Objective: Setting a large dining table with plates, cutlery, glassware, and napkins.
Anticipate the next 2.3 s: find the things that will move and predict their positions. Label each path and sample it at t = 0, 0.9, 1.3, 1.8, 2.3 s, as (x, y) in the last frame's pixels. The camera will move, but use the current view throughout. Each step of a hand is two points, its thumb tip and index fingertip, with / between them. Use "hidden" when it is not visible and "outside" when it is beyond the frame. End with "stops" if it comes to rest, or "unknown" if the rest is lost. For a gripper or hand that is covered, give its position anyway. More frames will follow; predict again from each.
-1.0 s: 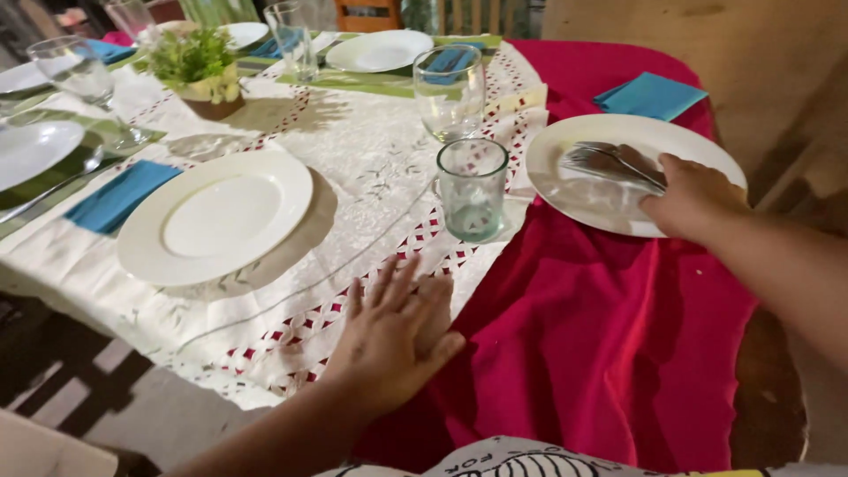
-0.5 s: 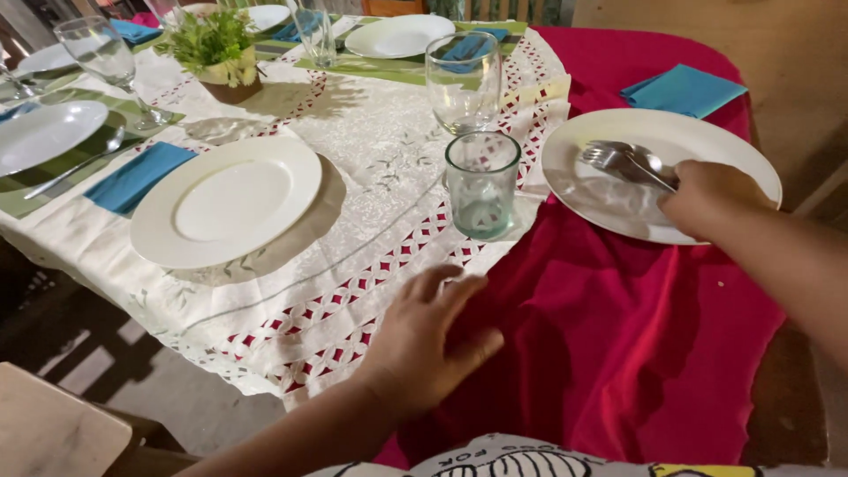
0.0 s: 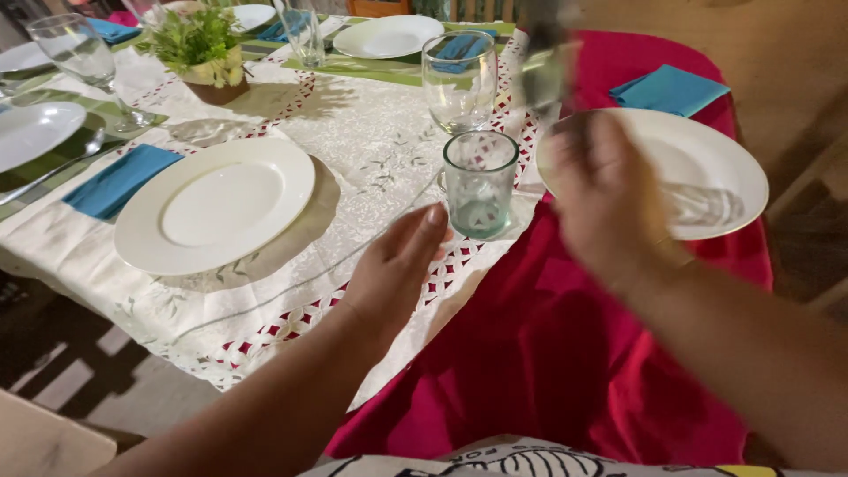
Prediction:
bunch of metal cutlery: (554, 95) (325, 234) (279, 239) (220, 223) (93, 185)
small silver fork: hidden hidden hidden (231, 188) (145, 140)
left hand: (437, 215)/(442, 214) (309, 202)/(338, 222) (274, 204)/(303, 215) (216, 190)/(242, 202) (118, 153)/(114, 175)
right hand: (559, 140)/(562, 145) (337, 226)/(329, 226) (282, 229)/(274, 228) (242, 208)/(235, 219) (162, 172)/(164, 171)

